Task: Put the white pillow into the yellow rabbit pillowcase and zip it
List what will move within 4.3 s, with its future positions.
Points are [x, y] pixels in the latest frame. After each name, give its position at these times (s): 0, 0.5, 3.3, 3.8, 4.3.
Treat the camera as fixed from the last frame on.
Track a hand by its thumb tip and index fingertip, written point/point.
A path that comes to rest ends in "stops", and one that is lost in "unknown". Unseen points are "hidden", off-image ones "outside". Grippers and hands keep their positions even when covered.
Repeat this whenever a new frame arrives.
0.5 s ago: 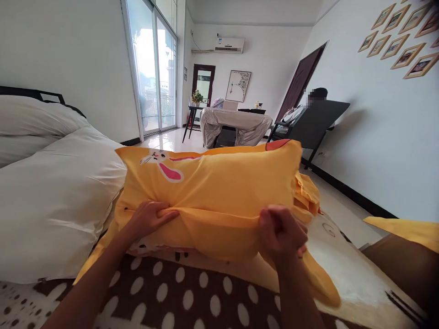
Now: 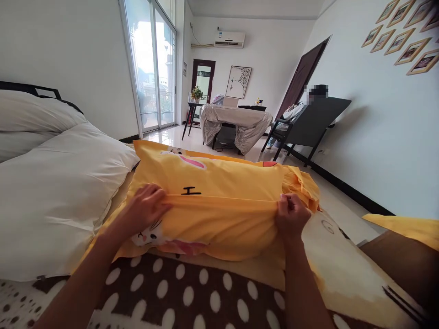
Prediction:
pillow in yellow rabbit pillowcase: [206, 207] [207, 206] [213, 215] stops
left hand: [170, 204]/[166, 202] [156, 192]/[153, 190] [121, 184]/[123, 194] [142, 203]/[134, 209] unknown

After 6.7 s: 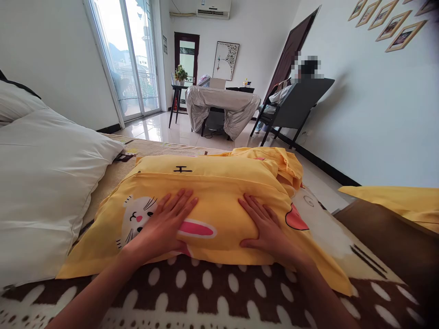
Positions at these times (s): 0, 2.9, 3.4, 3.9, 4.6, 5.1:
pillow in yellow rabbit pillowcase: [204, 208] [202, 209] [202, 209] [202, 212] [201, 230] [204, 243]
right hand: [239, 240]/[239, 200] [291, 225]/[292, 237] [291, 225]/[293, 237] [294, 227]/[294, 239] [348, 264]/[348, 281] unknown

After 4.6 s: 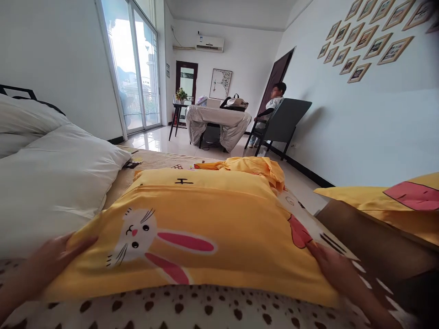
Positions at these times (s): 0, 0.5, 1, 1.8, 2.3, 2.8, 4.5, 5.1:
pillow in yellow rabbit pillowcase: [199, 224] [201, 227] [206, 232] [203, 223] [200, 235] [202, 231] [211, 176] [210, 198]

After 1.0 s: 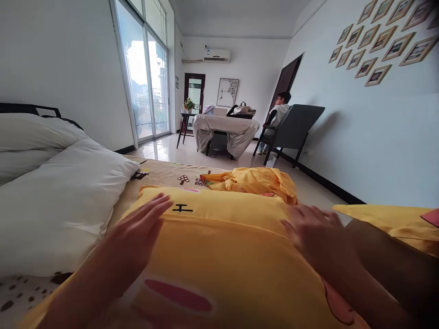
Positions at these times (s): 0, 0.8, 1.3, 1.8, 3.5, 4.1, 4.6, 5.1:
pillow in yellow rabbit pillowcase: [209, 260] [208, 242] [205, 253] [207, 249] [216, 192] [214, 223] [218, 234] [217, 216]
left hand: [160, 222]/[172, 201] [201, 200]/[201, 200] unknown
right hand: [289, 221]/[287, 221] [222, 199]/[222, 202] [257, 207]/[253, 210] [274, 208]/[276, 212] unknown

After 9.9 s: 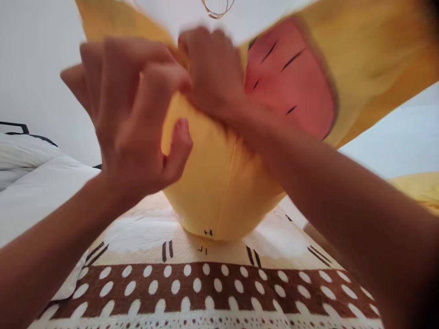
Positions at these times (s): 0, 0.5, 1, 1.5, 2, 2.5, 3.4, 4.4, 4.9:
pillow in yellow rabbit pillowcase: [219, 151] [215, 169] [217, 176] [218, 175] [214, 185] [206, 188] [190, 180] [141, 193] [187, 231]
left hand: [179, 123]/[183, 93] [193, 126]/[195, 98] [157, 111]/[146, 133] [130, 73]/[125, 72] [240, 133]/[221, 138] [199, 125]/[184, 140] [136, 105]/[134, 101] unknown
right hand: [162, 63]/[181, 90] [182, 100]/[183, 117] [245, 120]/[260, 128] [262, 122]/[278, 131] [260, 114]/[260, 120] [239, 137]/[236, 139] [221, 97]/[232, 106] [235, 186]/[234, 188] [273, 169]/[274, 176]

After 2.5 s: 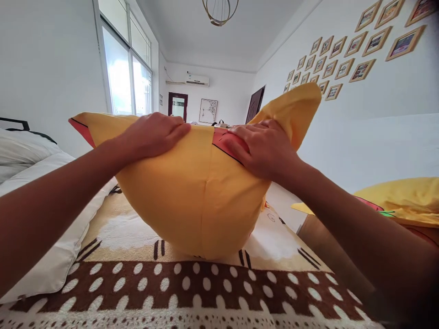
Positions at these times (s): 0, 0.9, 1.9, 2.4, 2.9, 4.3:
pillow in yellow rabbit pillowcase: [195, 186] [181, 178] [137, 191] [177, 228] [180, 229] [181, 225]
left hand: [190, 126]/[177, 140] [132, 106]/[131, 102] unknown
right hand: [226, 139]/[226, 141] [211, 101]/[223, 109] [229, 187]/[228, 189] [264, 171]/[265, 178] [150, 212]/[152, 186] [235, 179]/[238, 183]

